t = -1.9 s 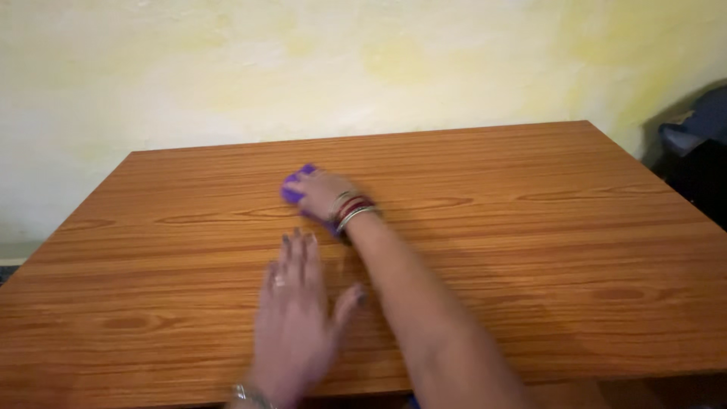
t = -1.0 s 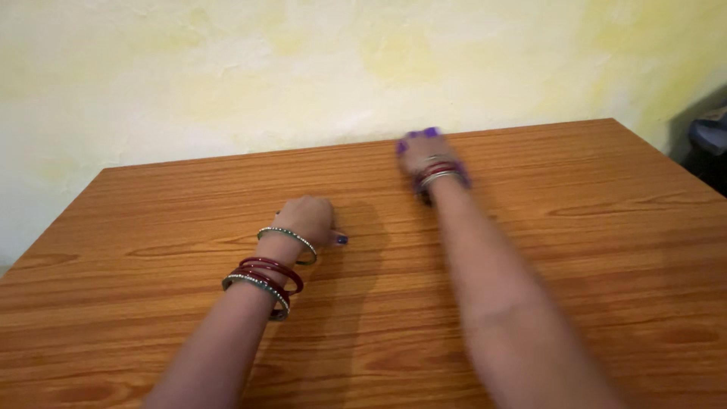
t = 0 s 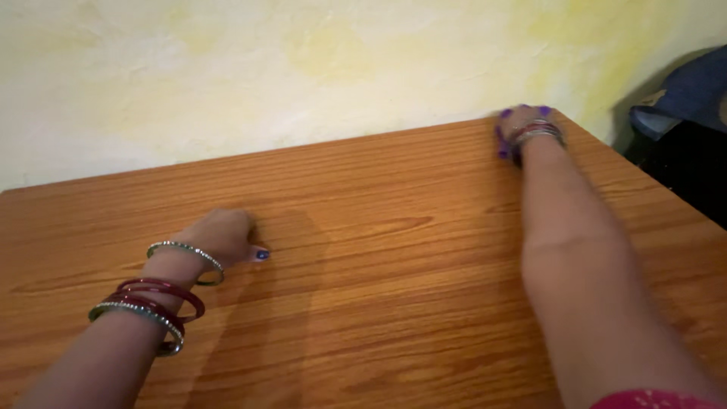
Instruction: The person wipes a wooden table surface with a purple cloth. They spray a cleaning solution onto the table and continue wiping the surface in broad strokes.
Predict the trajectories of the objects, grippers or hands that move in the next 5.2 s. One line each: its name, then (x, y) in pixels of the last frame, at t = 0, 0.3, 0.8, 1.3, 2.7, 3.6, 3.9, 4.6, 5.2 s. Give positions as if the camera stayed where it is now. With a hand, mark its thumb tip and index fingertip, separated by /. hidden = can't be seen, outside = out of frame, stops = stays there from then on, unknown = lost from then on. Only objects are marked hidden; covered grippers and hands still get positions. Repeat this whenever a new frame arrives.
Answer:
purple cloth: (519, 130) (591, 140) (672, 210) outside (468, 323) (474, 401) outside outside outside
left hand: (267, 257)/(248, 244) (271, 249)/(257, 237) (256, 251)/(249, 245) outside/(230, 333) outside/(179, 369) outside/(135, 388) outside/(97, 406) outside unknown
right hand: (508, 121)/(511, 129) (555, 152)/(586, 130) (621, 230)/(677, 185) outside (475, 353)/(425, 294) outside/(454, 373) outside outside outside

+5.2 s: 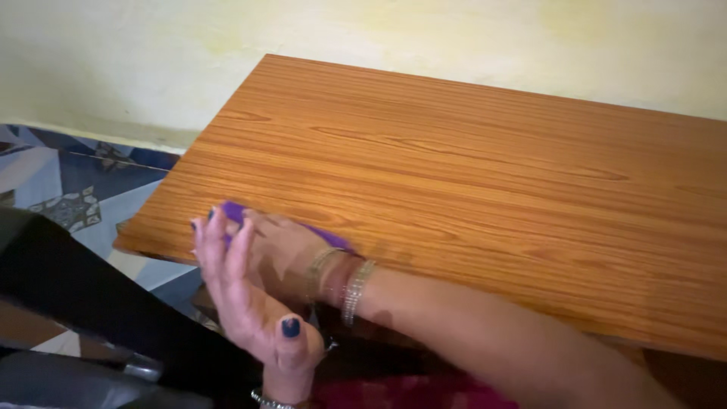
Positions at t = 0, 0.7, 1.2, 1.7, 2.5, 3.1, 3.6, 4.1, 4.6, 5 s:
purple cloth: (270, 227) (306, 154) (425, 106) (269, 146) (290, 144) (351, 115) (233, 193) (279, 73) (345, 83) (455, 100)
left hand: (284, 317)/(243, 222) (262, 182)/(209, 160) (298, 180)/(225, 160) (300, 180)/(219, 153) (300, 186)/(217, 146) (296, 187)/(221, 149) (303, 186)/(215, 157) (316, 199)/(237, 178) (298, 197)/(226, 183) (282, 195)/(213, 187)
right hand: (240, 287)/(213, 253) (286, 166)/(292, 130) (402, 99)/(408, 88) (272, 155)/(236, 142) (290, 147)/(263, 135) (354, 117)/(328, 99) (240, 204)/(225, 193) (277, 75)/(273, 69) (327, 82)/(338, 78) (443, 100)/(455, 98)

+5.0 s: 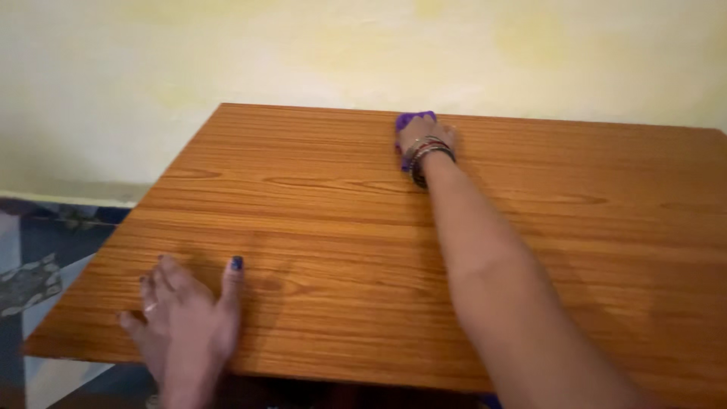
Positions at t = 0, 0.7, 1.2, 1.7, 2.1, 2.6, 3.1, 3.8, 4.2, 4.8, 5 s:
purple cloth: (416, 134) (335, 236) (312, 246) (275, 290) (194, 263) (246, 192) (168, 268) (505, 220) (630, 258) (444, 302) (551, 297)
left hand: (232, 262)/(157, 260) (227, 271)/(160, 242) (214, 283)/(142, 249) (208, 303)/(114, 253) (206, 304)/(104, 252) (195, 305)/(95, 260) (189, 300)/(93, 257) (373, 292)/(295, 251) (379, 289)/(316, 247) (374, 290)/(321, 250) (367, 285)/(316, 248)
right hand: (403, 136)/(416, 132) (333, 247)/(310, 214) (320, 251)/(285, 234) (287, 293)/(239, 302) (191, 276)/(157, 260) (244, 199)/(218, 177) (128, 303)/(106, 287) (486, 227)/(493, 189) (617, 255)/(628, 223) (427, 327)/(430, 267) (535, 323)/(539, 266)

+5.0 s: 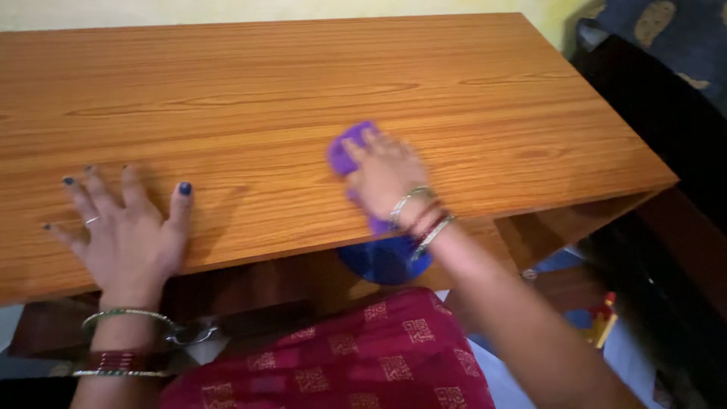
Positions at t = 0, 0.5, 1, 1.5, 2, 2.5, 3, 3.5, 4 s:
purple cloth: (361, 165) (578, 140) (327, 171) (283, 124) (513, 87) (256, 78) (268, 51) (437, 28) (533, 58)
left hand: (183, 188)/(124, 167) (174, 182)/(121, 165) (173, 179)/(116, 158) (241, 143)/(175, 121) (268, 153)/(233, 130) (271, 154)/(239, 129) (271, 155)/(239, 127) (278, 152)/(250, 130) (273, 151)/(255, 134)
right hand: (351, 189)/(350, 141) (562, 126)/(577, 108) (307, 204)/(320, 145) (273, 144)/(271, 110) (508, 77)/(514, 63) (248, 96)/(239, 77) (263, 60)/(257, 56) (436, 38)/(432, 33) (517, 59)/(529, 54)

